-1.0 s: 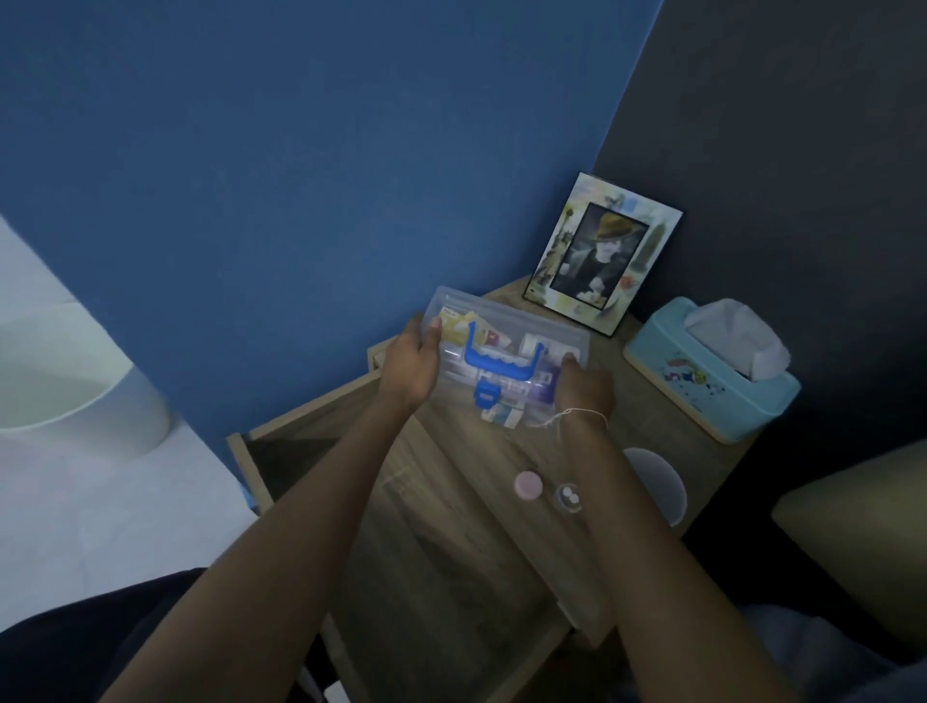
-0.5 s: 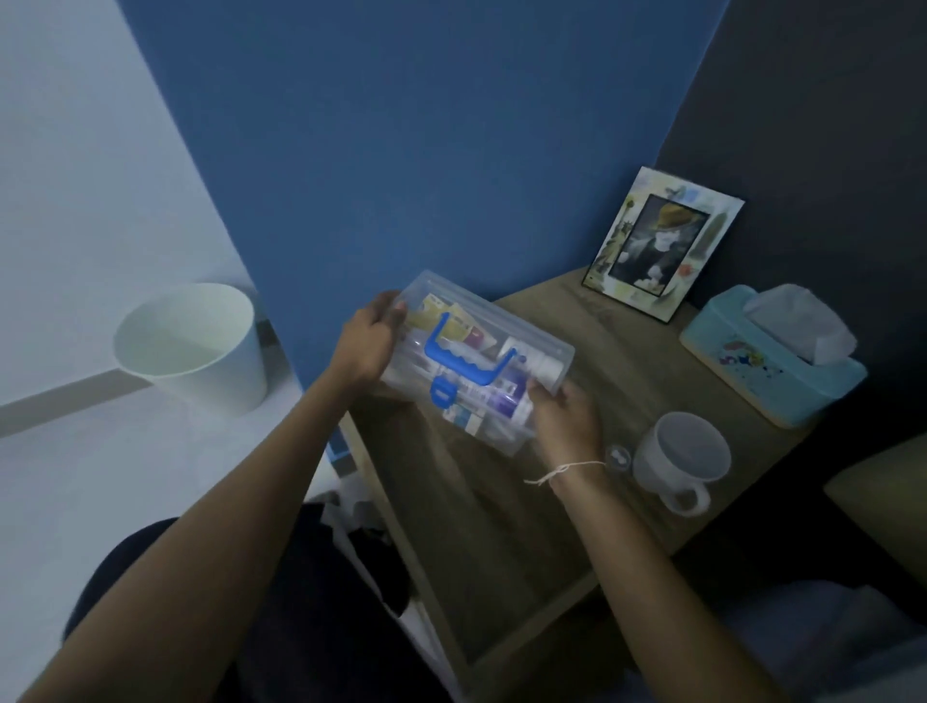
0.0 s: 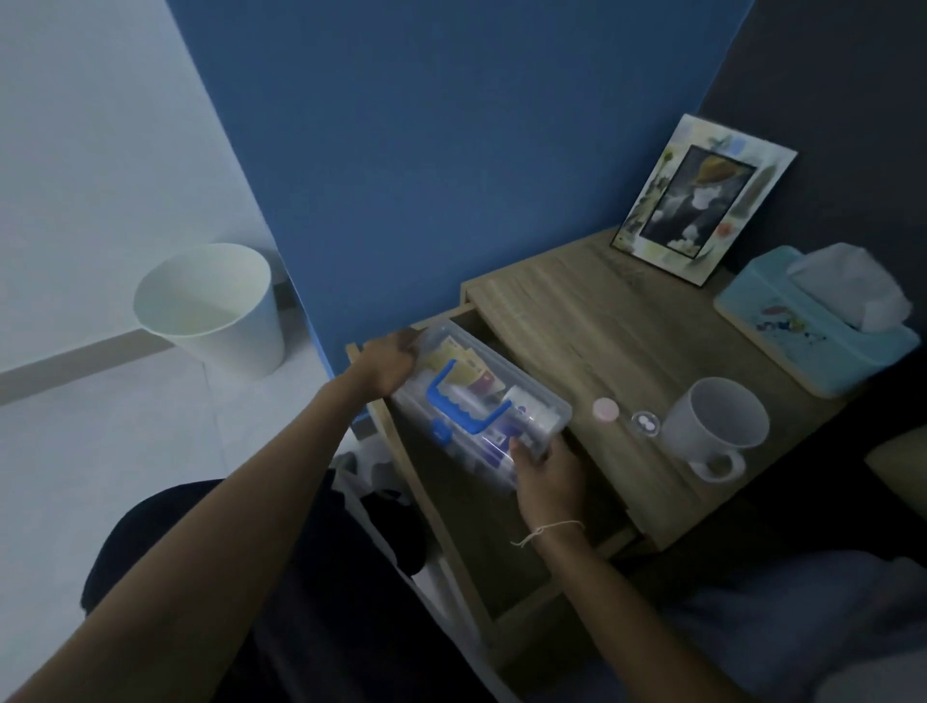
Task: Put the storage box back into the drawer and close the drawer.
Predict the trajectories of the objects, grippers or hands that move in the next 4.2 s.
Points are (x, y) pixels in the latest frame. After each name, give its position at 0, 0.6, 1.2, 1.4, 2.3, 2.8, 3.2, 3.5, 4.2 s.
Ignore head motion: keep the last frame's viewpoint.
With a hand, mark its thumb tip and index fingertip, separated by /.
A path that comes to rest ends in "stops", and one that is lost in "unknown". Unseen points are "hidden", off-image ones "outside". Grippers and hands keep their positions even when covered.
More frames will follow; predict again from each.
clear storage box with blue handle: (478, 404) (479, 419) (476, 426) (476, 426) (476, 426) (476, 426) hidden hidden hidden
wooden drawer: (485, 486) (485, 486) (485, 486) (485, 486) (495, 473) (514, 452) (535, 445) (530, 438) (524, 417)
left hand: (411, 351)/(421, 343) (470, 391)/(443, 355) (472, 416)/(452, 360) (472, 418)/(452, 363) (405, 378)/(361, 353) (443, 372)/(419, 322) (484, 347)/(461, 323) (475, 339)/(469, 318) (487, 340)/(469, 308)
right hand: (512, 441)/(528, 423) (478, 477)/(502, 458) (488, 455)/(512, 419) (488, 459)/(513, 422) (525, 339)/(534, 314) stops

